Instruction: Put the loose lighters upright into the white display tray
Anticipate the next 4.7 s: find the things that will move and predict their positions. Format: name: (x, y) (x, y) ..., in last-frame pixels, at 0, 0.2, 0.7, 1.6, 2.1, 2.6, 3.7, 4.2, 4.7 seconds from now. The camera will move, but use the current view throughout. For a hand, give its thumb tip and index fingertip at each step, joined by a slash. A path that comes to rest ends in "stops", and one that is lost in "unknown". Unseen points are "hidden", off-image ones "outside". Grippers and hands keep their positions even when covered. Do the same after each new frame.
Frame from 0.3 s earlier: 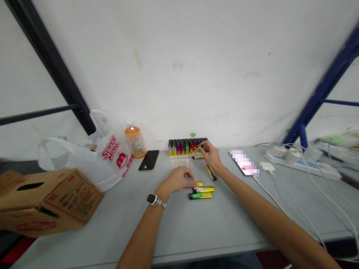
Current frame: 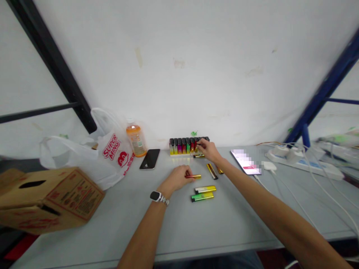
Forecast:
red and yellow lighter: (194, 176) (192, 167) (188, 160) (188, 162) (189, 162) (196, 161) (202, 145) stops
gold lighter: (199, 156) (199, 156) (199, 156) (199, 156) (199, 156) hidden (194, 162) (192, 162) (189, 158)
left hand: (196, 180)/(192, 178) (196, 169)/(193, 170) (192, 154)/(190, 156) (194, 157)/(191, 170) (194, 158)/(193, 168) (192, 155)/(199, 161) (194, 163)/(193, 163) (194, 155)/(192, 158) (195, 155)/(195, 160)
right hand: (198, 146)/(196, 145) (197, 145)/(195, 143) (200, 147)/(199, 142) (203, 154)/(201, 161) (201, 155)/(198, 162) (197, 158)/(198, 157) (202, 143)/(201, 143) stops

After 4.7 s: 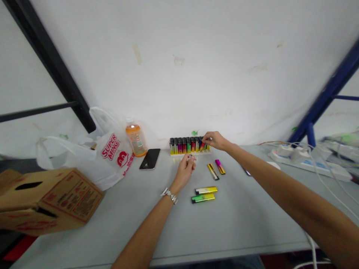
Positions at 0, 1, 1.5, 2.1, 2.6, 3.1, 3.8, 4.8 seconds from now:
gold lighter: (190, 158) (187, 162) (187, 162) (198, 163) (209, 146) (207, 145) hidden hidden
silver and gold lighter: (206, 190) (206, 190) (206, 190) (206, 190) (207, 190) (200, 168) (195, 162) (190, 161)
left hand: (196, 156)/(195, 161) (193, 159)/(190, 168) (193, 157)/(190, 169) (193, 157)/(197, 161) (213, 189)/(205, 184) (205, 169)/(201, 170) (197, 155)/(197, 160) (184, 150)/(194, 169)
right hand: (204, 142)/(202, 144) (206, 155)/(202, 155) (204, 156)/(201, 157) (196, 161)/(195, 160) (212, 145)/(211, 143) (208, 142)/(205, 142) (208, 148)/(206, 145) (204, 156)/(202, 157)

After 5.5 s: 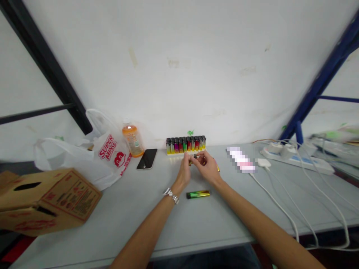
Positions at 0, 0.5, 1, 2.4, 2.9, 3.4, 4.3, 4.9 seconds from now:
silver and gold lighter: (192, 161) (208, 147) (206, 143) hidden hidden hidden hidden hidden
silver and gold lighter: (208, 169) (208, 169) (204, 169) (184, 160) (185, 159) (194, 159) (195, 147) (190, 145)
green and yellow lighter: (198, 194) (198, 194) (198, 194) (198, 194) (198, 194) (198, 194) (197, 186) (185, 162)
left hand: (186, 152)/(196, 161) (200, 166)/(202, 156) (200, 172)/(205, 170) (179, 150)/(186, 167) (183, 153)/(186, 166) (193, 156)/(198, 163) (199, 192)/(193, 177) (190, 163)/(185, 163)
right hand: (192, 158)/(195, 157) (210, 146)/(211, 145) (208, 144)/(205, 142) (199, 156)/(196, 155) (197, 157)/(195, 157) (193, 157)/(195, 159) (196, 147)/(195, 144) (188, 145)/(187, 143)

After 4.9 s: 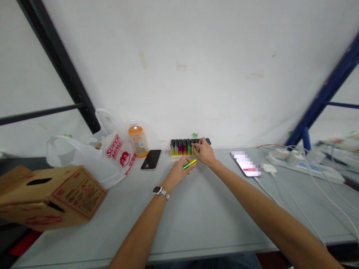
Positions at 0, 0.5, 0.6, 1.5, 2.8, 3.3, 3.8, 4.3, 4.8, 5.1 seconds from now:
green and yellow lighter: (190, 164) (194, 162) (193, 162) (194, 162) (198, 161) (202, 148) (198, 148) hidden hidden hidden
purple and yellow lighter: (221, 169) (221, 169) (221, 169) (221, 169) (221, 169) (221, 169) (221, 169) (217, 164) (194, 165) (187, 161)
left hand: (195, 165)/(190, 165) (196, 158)/(194, 163) (195, 156)/(194, 162) (191, 152)/(195, 170) (194, 158)/(200, 162) (194, 163)/(195, 162) (196, 165)/(197, 165) (197, 166)/(198, 168) (194, 159)/(193, 163) (188, 153)/(188, 157)
right hand: (193, 147)/(192, 145) (205, 154)/(203, 156) (206, 155)/(203, 158) (201, 158)/(198, 166) (195, 160)/(199, 163) (203, 148)/(203, 147) (198, 147)/(196, 145) (216, 164)/(219, 164) (191, 162)/(194, 164) (198, 160)/(198, 162)

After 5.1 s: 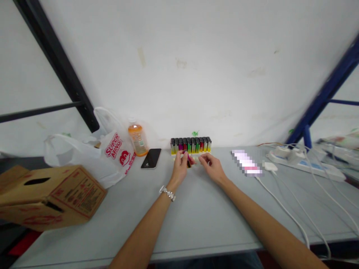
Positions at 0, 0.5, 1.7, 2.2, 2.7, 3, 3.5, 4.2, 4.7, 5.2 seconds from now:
purple and yellow lighter: (187, 160) (186, 160) (195, 164) (200, 161) (203, 144) (201, 145) (202, 147) hidden hidden hidden
left hand: (189, 151)/(188, 155) (190, 158)/(190, 167) unknown
right hand: (199, 158)/(199, 160) (206, 156)/(199, 168) (194, 163)/(195, 161) (198, 160)/(199, 158) (203, 144)/(202, 144) (202, 144)/(200, 144) (202, 146)/(200, 143) (194, 148)/(194, 139) stops

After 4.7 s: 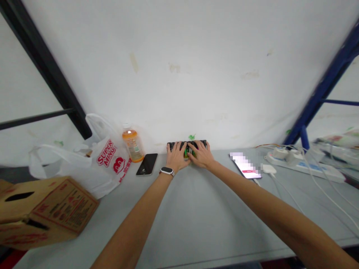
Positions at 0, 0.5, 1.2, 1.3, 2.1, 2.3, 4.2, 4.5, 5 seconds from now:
white display tray of lighters: (198, 149) (198, 149) (198, 149) (198, 149) (200, 154) (202, 157) (182, 170) (180, 169) (177, 168)
right hand: (189, 154)/(188, 144) (189, 155)/(189, 144) (206, 167)/(204, 162) (208, 167)/(206, 160) (201, 164)/(206, 162) (202, 168)/(208, 165) (180, 181)/(187, 154) (179, 181)/(186, 154) (174, 180)/(176, 150)

